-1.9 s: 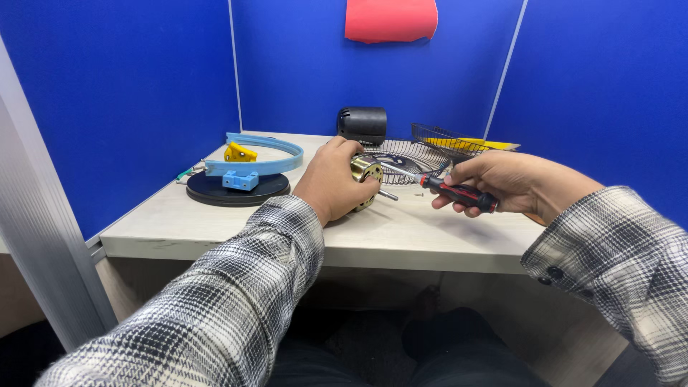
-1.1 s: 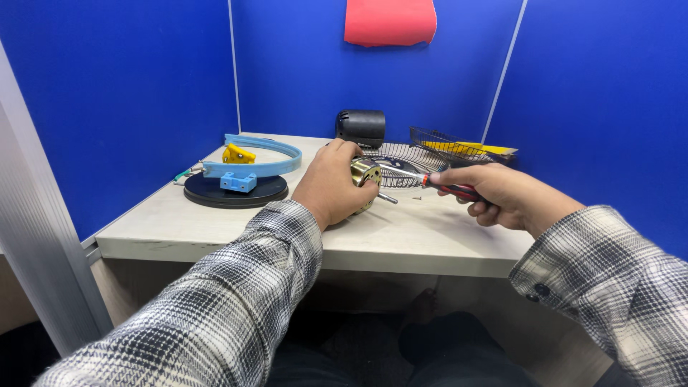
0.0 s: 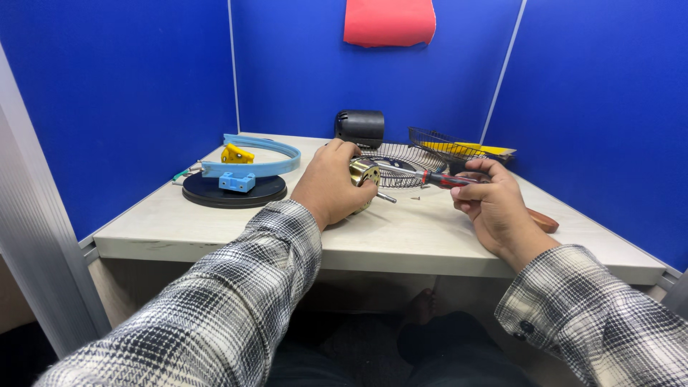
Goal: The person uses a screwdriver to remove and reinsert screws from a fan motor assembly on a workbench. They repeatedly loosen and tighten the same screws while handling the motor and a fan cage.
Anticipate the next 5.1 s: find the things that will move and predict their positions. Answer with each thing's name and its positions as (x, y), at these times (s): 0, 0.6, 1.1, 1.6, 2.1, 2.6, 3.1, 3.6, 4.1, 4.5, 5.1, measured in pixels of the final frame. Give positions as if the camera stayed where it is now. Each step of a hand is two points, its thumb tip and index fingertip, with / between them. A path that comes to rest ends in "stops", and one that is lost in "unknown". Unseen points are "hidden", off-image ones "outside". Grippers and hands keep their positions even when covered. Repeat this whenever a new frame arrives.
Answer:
right hand: (462, 187)/(470, 167) (456, 173)/(452, 179) (457, 195)/(461, 174) (461, 194)/(465, 177) (458, 172)/(450, 177) (460, 178)/(457, 166) (457, 175)/(459, 181) (463, 170)/(459, 183) (457, 152)/(451, 176) (454, 156)/(459, 174) (461, 179)/(463, 182)

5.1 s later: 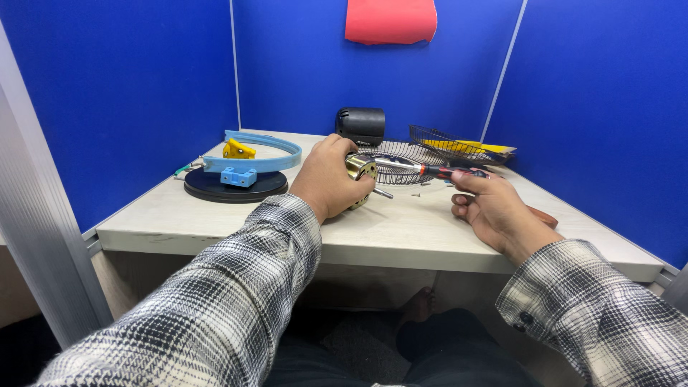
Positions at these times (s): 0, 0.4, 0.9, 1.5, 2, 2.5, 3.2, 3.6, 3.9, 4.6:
red and black screwdriver: (431, 171) (430, 173) (431, 171) (432, 173) (431, 174) (443, 178) (409, 186) (399, 195) stops
left hand: (368, 178)/(354, 153) (368, 178)/(354, 152) (369, 178)/(354, 153) (369, 176)/(355, 153) (369, 177)/(354, 153) (371, 179)/(353, 147) (371, 179)/(351, 138) (372, 177)/(353, 148) (368, 177)/(349, 144) (373, 181)/(357, 150)
right hand: (462, 177)/(464, 180) (476, 160)/(465, 183) (465, 169)/(470, 168) (462, 163)/(459, 166) (460, 178)/(461, 175) (470, 175)/(476, 177) (425, 209)/(435, 193) (417, 206)/(419, 192) (402, 177)/(397, 169) (377, 152)/(377, 158)

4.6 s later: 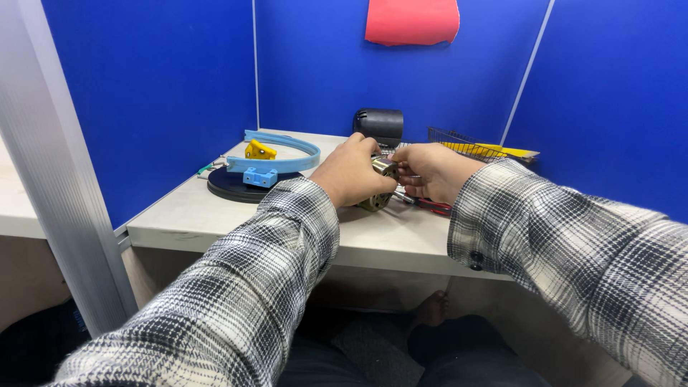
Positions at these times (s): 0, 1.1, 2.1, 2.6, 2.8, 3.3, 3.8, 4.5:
brass-colored fan motor: (370, 184) (370, 183) (370, 184) (350, 173) (328, 169) (315, 171) (325, 170) (325, 170)
left hand: (390, 186)/(374, 155) (388, 184)/(373, 148) (389, 184)/(373, 150) (359, 169)/(356, 147) (337, 167)/(338, 144) (355, 170)/(370, 149) (381, 196)/(375, 197) (391, 156)/(391, 155)
right hand: (394, 156)/(394, 163) (394, 156)/(393, 165) (398, 158)/(392, 167) (411, 160)/(408, 169) (415, 170)/(418, 177) (421, 172)/(430, 178) (426, 175)/(437, 181) (446, 150)/(450, 158)

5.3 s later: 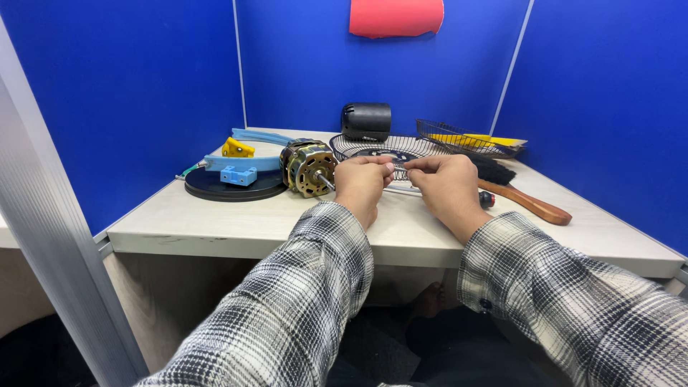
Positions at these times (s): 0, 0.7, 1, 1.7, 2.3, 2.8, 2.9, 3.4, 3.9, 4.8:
right hand: (411, 172)/(409, 167) (406, 181)/(402, 179) (405, 178)/(404, 178) stops

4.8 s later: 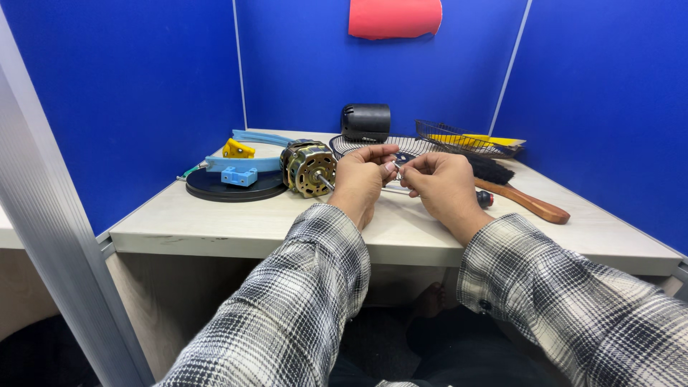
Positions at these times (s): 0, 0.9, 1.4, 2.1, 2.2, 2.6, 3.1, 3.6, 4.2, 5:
left hand: (392, 165)/(396, 149) (392, 162)/(388, 144) (392, 162)/(388, 143) (391, 163)/(389, 145) (391, 162)/(390, 143) (392, 160)/(387, 147) (393, 161)/(387, 148) (390, 163)/(385, 148) (389, 161)/(382, 150) (387, 163)/(375, 155)
right hand: (404, 169)/(403, 174) (403, 170)/(404, 172) (404, 168)/(405, 171) (402, 170)/(404, 173) (402, 170)/(403, 173) (404, 168)/(407, 170) (404, 169)/(406, 170) (398, 172)/(402, 168) (403, 168)/(405, 170) (402, 167)/(403, 157)

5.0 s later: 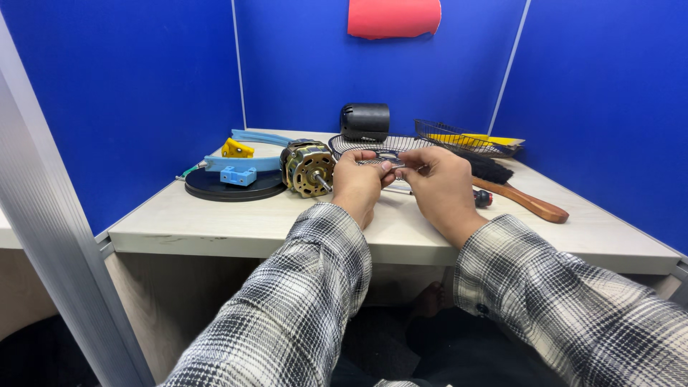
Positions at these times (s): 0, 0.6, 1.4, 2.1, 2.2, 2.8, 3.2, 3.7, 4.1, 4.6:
right hand: (401, 167)/(403, 156) (402, 164)/(405, 168) (396, 167)/(403, 167) (399, 169)/(407, 173) (399, 170)/(404, 167) (397, 169)/(402, 167) (397, 164)/(410, 179) (399, 168)/(405, 169) stops

